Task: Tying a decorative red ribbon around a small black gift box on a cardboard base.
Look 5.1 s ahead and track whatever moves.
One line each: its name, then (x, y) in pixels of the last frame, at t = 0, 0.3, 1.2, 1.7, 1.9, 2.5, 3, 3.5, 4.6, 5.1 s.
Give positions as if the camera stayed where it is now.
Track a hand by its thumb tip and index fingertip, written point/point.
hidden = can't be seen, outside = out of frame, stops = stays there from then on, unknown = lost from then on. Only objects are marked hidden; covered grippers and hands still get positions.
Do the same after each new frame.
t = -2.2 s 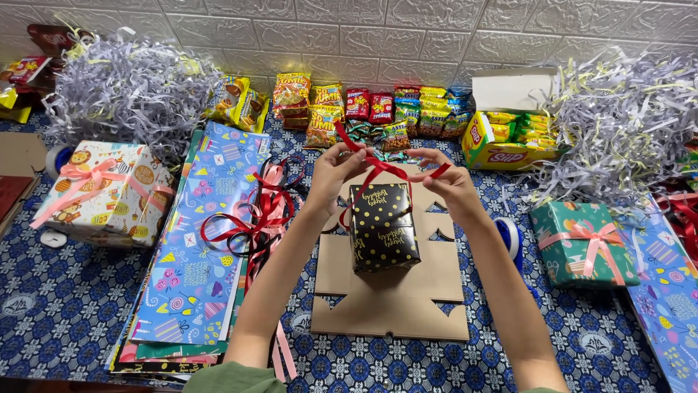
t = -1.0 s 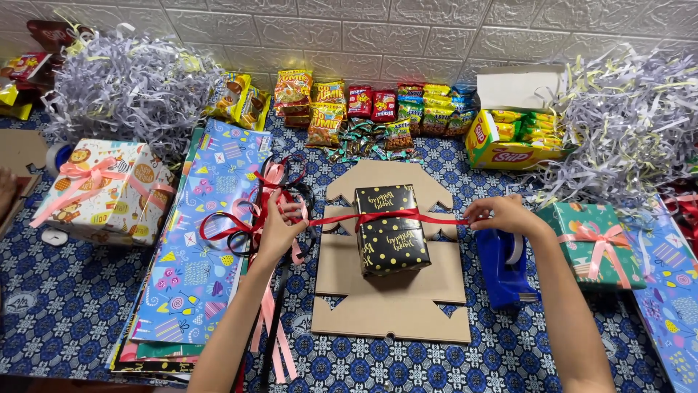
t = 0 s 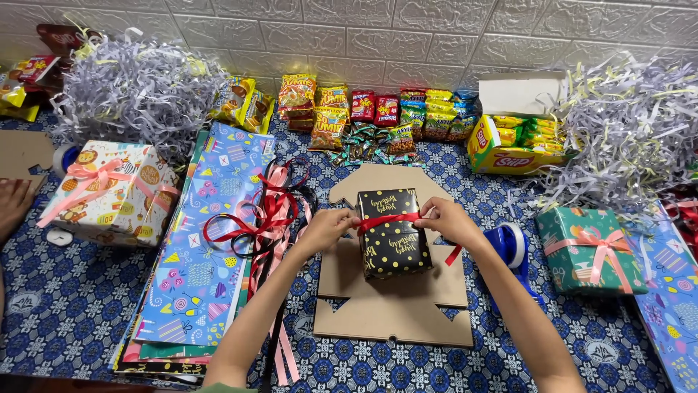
red satin ribbon: (389, 219) (390, 224) (392, 229) (389, 230) (391, 231) (389, 231) (381, 233) (393, 232) (397, 230) (403, 229)
left hand: (360, 219)/(354, 230) (363, 229)/(360, 233) (372, 228)/(367, 231) (365, 226)/(362, 229) (366, 227)/(363, 230) (367, 230)/(362, 232) (364, 239)/(361, 238) (396, 237)/(395, 236) (396, 229)/(397, 226) (393, 228)/(396, 226)
right hand: (417, 223)/(423, 217) (422, 228)/(423, 226) (415, 231)/(420, 234) (416, 233)/(421, 237) (417, 236)/(422, 239) (417, 233)/(400, 229) (417, 233)/(397, 232) (415, 234)/(401, 234) (416, 235)/(402, 232) (417, 233)/(402, 221)

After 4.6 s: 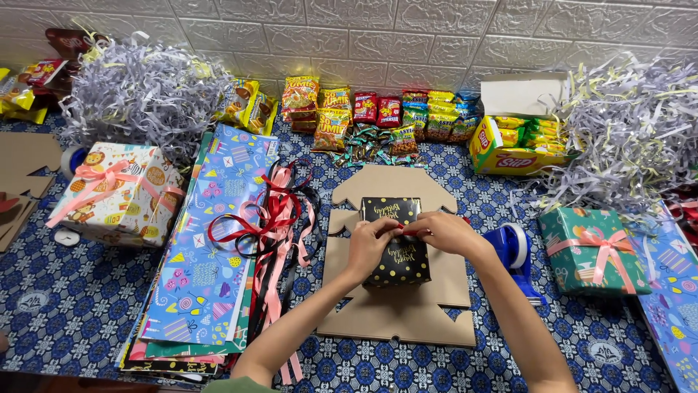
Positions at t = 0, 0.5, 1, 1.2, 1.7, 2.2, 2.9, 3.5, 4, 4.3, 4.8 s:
red satin ribbon: (399, 230) (405, 230) (405, 232) (400, 226) (399, 221) (396, 216) (398, 214) (396, 216) stops
left hand: (398, 229)/(399, 227) (395, 228)/(399, 227) (396, 226)/(399, 228) (395, 226)/(397, 225) (397, 217)/(393, 214) (394, 215)/(393, 211) (392, 217)/(390, 209) (393, 214)/(396, 212) (393, 221)/(401, 215) (398, 223)/(395, 216) (398, 212)/(393, 214)
right hand: (418, 236)/(404, 232) (419, 233)/(404, 221) (416, 236)/(416, 238) (408, 229)/(404, 227) (400, 216)/(402, 216) (394, 221)/(396, 214) (397, 223)/(401, 213) (394, 224)/(397, 218) stops

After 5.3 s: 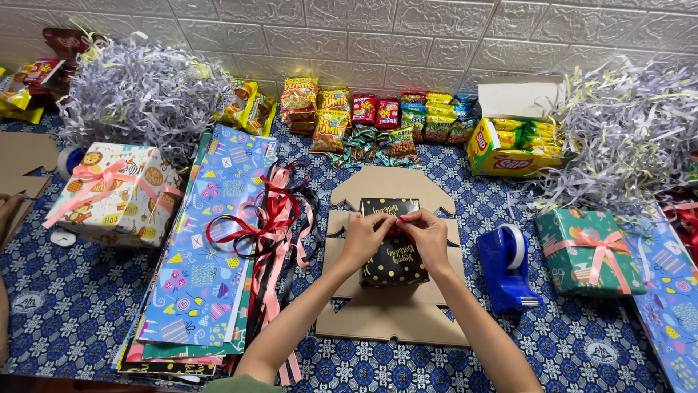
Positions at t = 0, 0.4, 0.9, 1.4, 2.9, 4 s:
left hand: (396, 218)/(396, 221) (386, 227)/(395, 221) (389, 218)/(386, 205) (389, 224)/(390, 225) (390, 218)/(385, 220) (373, 226)/(367, 228)
right hand: (394, 222)/(400, 219) (394, 223)/(400, 219) (395, 220)/(400, 218) (396, 220)/(399, 215) (398, 222)/(404, 222) (410, 226)/(415, 226)

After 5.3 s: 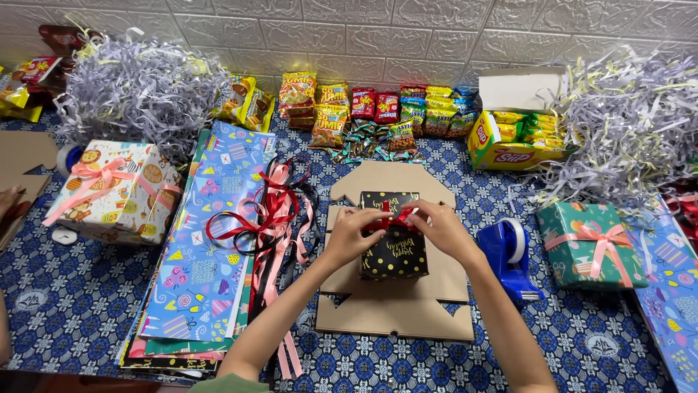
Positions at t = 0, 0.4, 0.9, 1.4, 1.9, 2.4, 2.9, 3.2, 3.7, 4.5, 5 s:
red satin ribbon: (394, 219) (390, 222) (389, 229) (388, 225) (391, 223) (388, 222) (387, 222) (384, 224) (381, 226) (372, 227) (374, 228)
left hand: (385, 232)/(391, 213) (382, 235)/(393, 213) (377, 232)/(376, 226) (381, 215)/(386, 211) (382, 208)/(376, 205) (381, 207)/(379, 200) (377, 204)/(377, 200) (378, 213)/(379, 202) (370, 240)/(361, 230) (382, 241)/(381, 236) (380, 245)/(381, 241)
right hand: (409, 219)/(401, 209) (391, 231)/(390, 217) (395, 245)/(393, 242) (392, 245)/(389, 240) (395, 251)/(392, 242) (397, 251)/(390, 240) (398, 252)/(393, 240) (403, 243)/(394, 225) (399, 235)/(394, 218) (380, 229)/(376, 221) (378, 230)/(367, 224)

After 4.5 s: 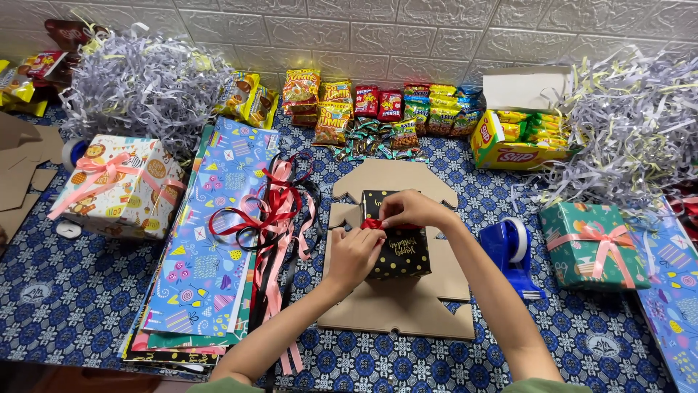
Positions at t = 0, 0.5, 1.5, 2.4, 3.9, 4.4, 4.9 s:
red satin ribbon: (374, 225) (376, 226) (382, 217) (383, 217) (395, 223) (385, 223) (377, 221)
left hand: (383, 239)/(383, 235) (382, 243)/(383, 239) (383, 243)/(385, 241) (385, 245)/(390, 237) (396, 244)/(394, 240) stops
right hand: (382, 227)/(378, 220) (380, 228)/(369, 222) (386, 209)/(376, 209) (382, 200)/(374, 199) (410, 228)/(410, 204) (396, 206)/(391, 198) (382, 221)/(378, 216)

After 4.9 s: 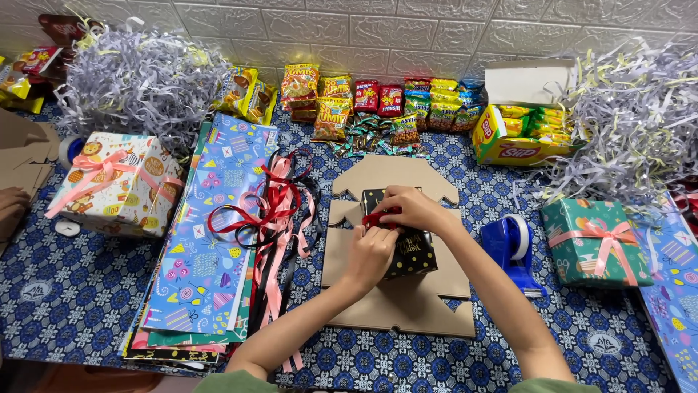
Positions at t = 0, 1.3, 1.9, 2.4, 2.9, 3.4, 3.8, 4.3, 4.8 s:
red satin ribbon: (377, 218) (395, 217) (395, 218) (393, 215) (381, 225) (399, 218) (399, 225) (399, 222) (397, 219)
left hand: (395, 234)/(396, 235) (391, 215)/(390, 208) (372, 226)/(365, 215) (368, 225)/(379, 211) (379, 214)/(380, 203) (381, 199)/(386, 194) (384, 203)/(389, 199) (385, 197)/(381, 196) (384, 194)/(380, 194)
right hand: (382, 219)/(378, 214) (402, 206)/(394, 198) (415, 211)/(413, 203) (406, 231)/(401, 227) (379, 234)/(379, 228) (383, 245)/(382, 241) (400, 238)/(406, 234) (403, 237)/(411, 236) (412, 236)/(409, 232)

